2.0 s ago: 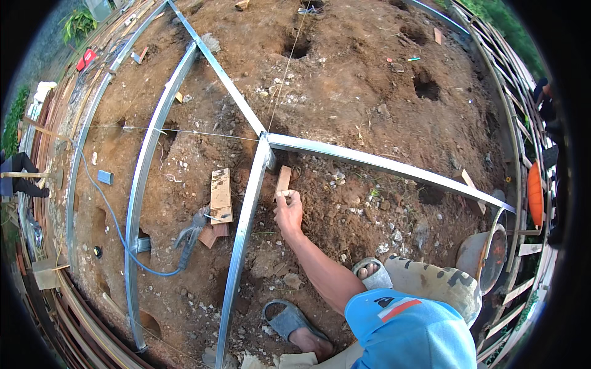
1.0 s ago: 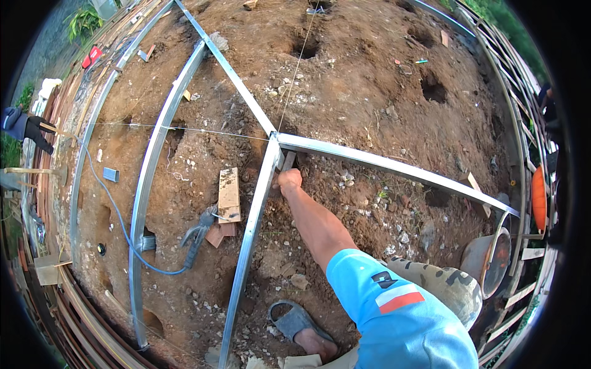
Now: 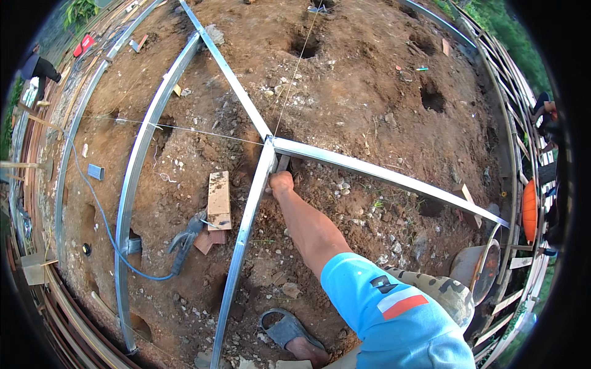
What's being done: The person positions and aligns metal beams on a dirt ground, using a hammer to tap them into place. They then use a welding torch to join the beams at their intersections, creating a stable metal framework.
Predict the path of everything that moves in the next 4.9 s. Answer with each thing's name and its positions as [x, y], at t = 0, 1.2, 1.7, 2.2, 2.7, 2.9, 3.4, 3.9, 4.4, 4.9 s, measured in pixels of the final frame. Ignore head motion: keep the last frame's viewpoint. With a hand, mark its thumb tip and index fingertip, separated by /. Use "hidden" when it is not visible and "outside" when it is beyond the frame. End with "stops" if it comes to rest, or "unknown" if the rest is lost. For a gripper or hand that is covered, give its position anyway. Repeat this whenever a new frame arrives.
gray welding electrode holder with blue cable: [187, 243] [187, 243] [187, 243] [187, 243] [184, 247] [178, 262] [233, 268] [279, 241] [297, 236] [291, 228]
left hand: outside outside [210, 305]/[198, 289] [189, 250]/[172, 238] [193, 264]/[163, 252] [189, 282]/[154, 267] [235, 309]/[216, 274] [272, 289]/[255, 266] [290, 277]/[283, 265] [285, 281]/[275, 268]
right hand: [272, 175]/[270, 177] [276, 183]/[282, 177] [291, 219]/[291, 210] [289, 256]/[286, 250] [255, 282]/[250, 278] [235, 285]/[229, 277] [245, 299]/[220, 270] [265, 258]/[269, 250] [284, 241]/[291, 236] [284, 222]/[308, 214]

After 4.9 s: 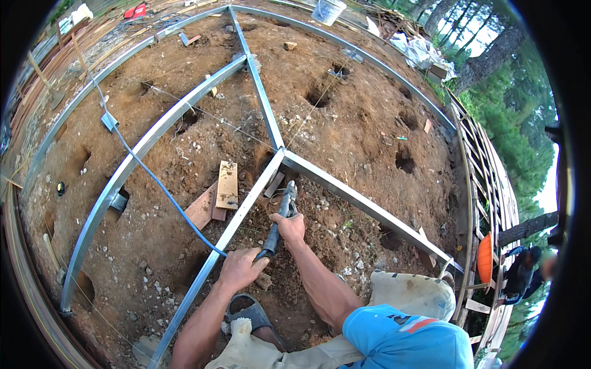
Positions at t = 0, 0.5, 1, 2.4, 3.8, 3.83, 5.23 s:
gray welding electrode holder with blue cable: [279, 222] [306, 231] [309, 235] [280, 209] [276, 202] [275, 202] [273, 208]
left hand: [267, 262]/[258, 253] [274, 206]/[267, 204] [267, 200]/[260, 196] [204, 284]/[204, 278] [256, 312]/[254, 310] stops
right hand: [273, 218]/[290, 220] [290, 232]/[313, 235] [285, 244]/[305, 245] [271, 212]/[288, 214] [268, 201]/[285, 206] [268, 201]/[285, 206] [267, 207]/[282, 211]

